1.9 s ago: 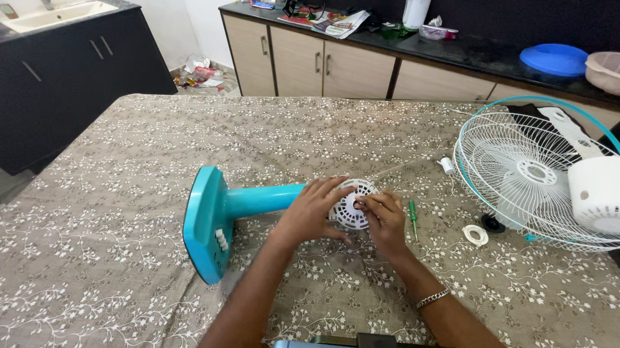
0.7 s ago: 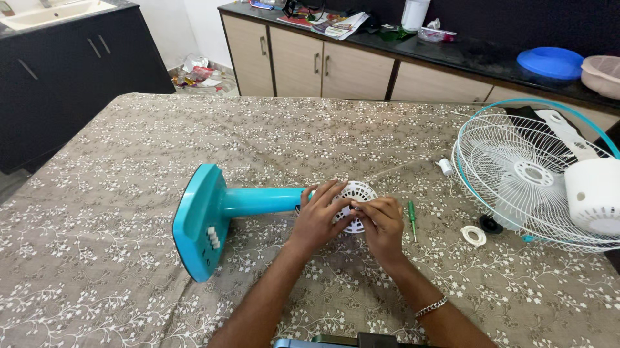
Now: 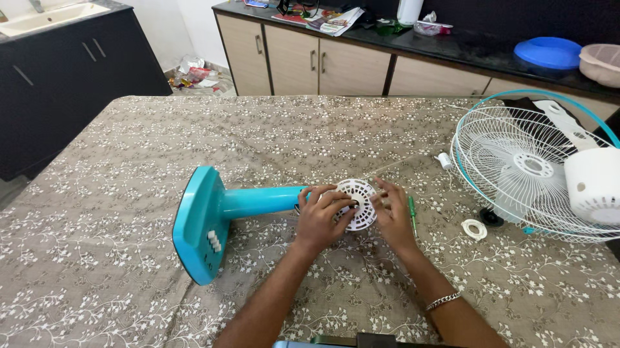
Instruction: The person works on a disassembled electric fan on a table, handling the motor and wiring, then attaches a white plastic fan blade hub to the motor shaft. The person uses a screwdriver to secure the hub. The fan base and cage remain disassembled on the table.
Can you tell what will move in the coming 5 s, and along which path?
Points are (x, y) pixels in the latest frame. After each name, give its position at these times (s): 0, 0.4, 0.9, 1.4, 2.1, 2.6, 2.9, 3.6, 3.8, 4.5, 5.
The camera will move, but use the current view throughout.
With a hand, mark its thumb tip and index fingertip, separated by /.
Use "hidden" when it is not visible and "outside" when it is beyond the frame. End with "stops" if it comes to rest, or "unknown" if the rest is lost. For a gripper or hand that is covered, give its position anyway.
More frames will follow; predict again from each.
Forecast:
small metal screw: hidden hidden hidden hidden hidden hidden hidden hidden (419, 163) (365, 197) (354, 196)
right hand: (372, 197)/(374, 181) (366, 202)/(369, 182) (366, 202)/(370, 184) (371, 201)/(376, 185) (375, 201)/(372, 185) (414, 195)/(417, 197) (440, 208)/(443, 204) (434, 193)/(429, 192) (419, 174)/(414, 173) (368, 201)/(368, 194) (358, 203)/(358, 193)

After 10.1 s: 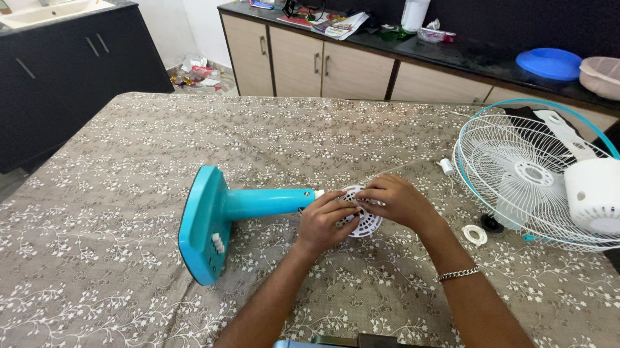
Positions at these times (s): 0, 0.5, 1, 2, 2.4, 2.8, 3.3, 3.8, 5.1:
right hand: (362, 207)/(363, 199) (361, 206)/(360, 198) (361, 206)/(363, 197) (361, 205)/(364, 197) (389, 198)/(395, 190) (446, 200)/(447, 199) (455, 216)/(461, 216) (445, 227)/(449, 224) (400, 213)/(395, 205)

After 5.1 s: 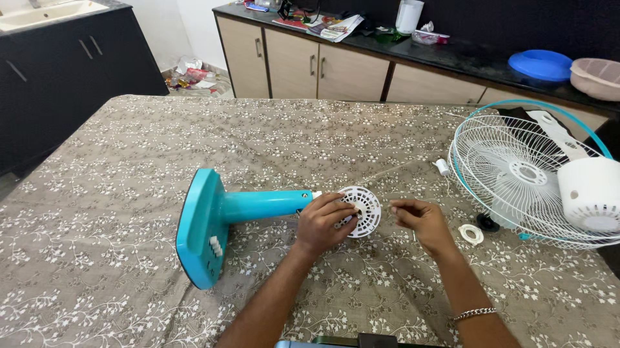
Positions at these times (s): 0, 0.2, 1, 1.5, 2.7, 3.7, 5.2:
right hand: (396, 212)/(392, 204) (391, 208)/(388, 203) (346, 343)/(321, 327) (372, 261)/(368, 239) (382, 230)/(382, 225) (375, 263)/(364, 242) (404, 251)/(403, 248)

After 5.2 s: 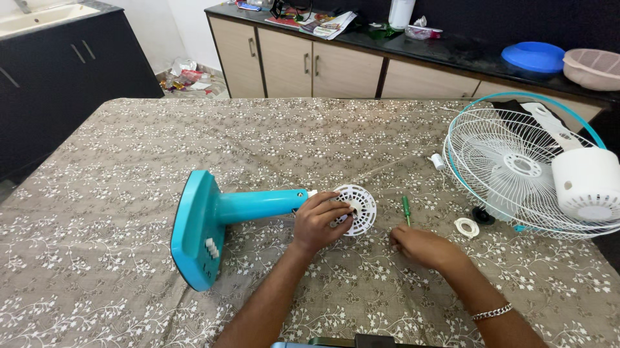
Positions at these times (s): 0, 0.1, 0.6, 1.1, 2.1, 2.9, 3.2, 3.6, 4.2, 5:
small metal screw: hidden hidden (391, 198) (362, 207) (362, 211) hidden hidden hidden hidden hidden
right hand: (399, 247)/(397, 244) (396, 246)/(397, 245) (391, 203)/(392, 200) (365, 212)/(364, 204) (364, 218)/(364, 211) (364, 218)/(366, 208) (364, 220)/(363, 209) (365, 216)/(371, 206) (432, 220)/(439, 219) (387, 212)/(384, 205)

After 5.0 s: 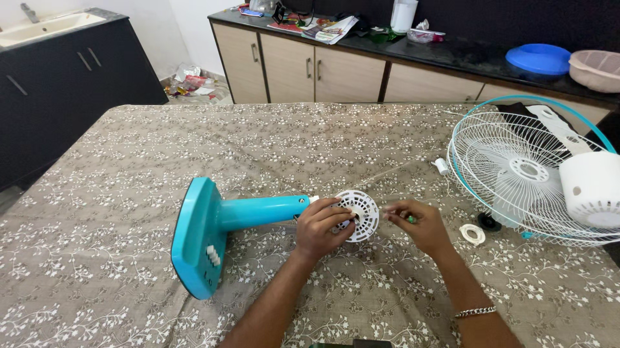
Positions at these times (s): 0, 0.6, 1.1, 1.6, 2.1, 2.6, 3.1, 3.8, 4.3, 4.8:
small metal screw: (385, 212) (357, 235) hidden hidden hidden hidden hidden hidden hidden hidden
right hand: (389, 217)/(386, 211) (359, 241)/(364, 235) (353, 238)/(357, 233) (355, 239)/(360, 234) (354, 243)/(357, 236) (354, 240)/(358, 233) stops

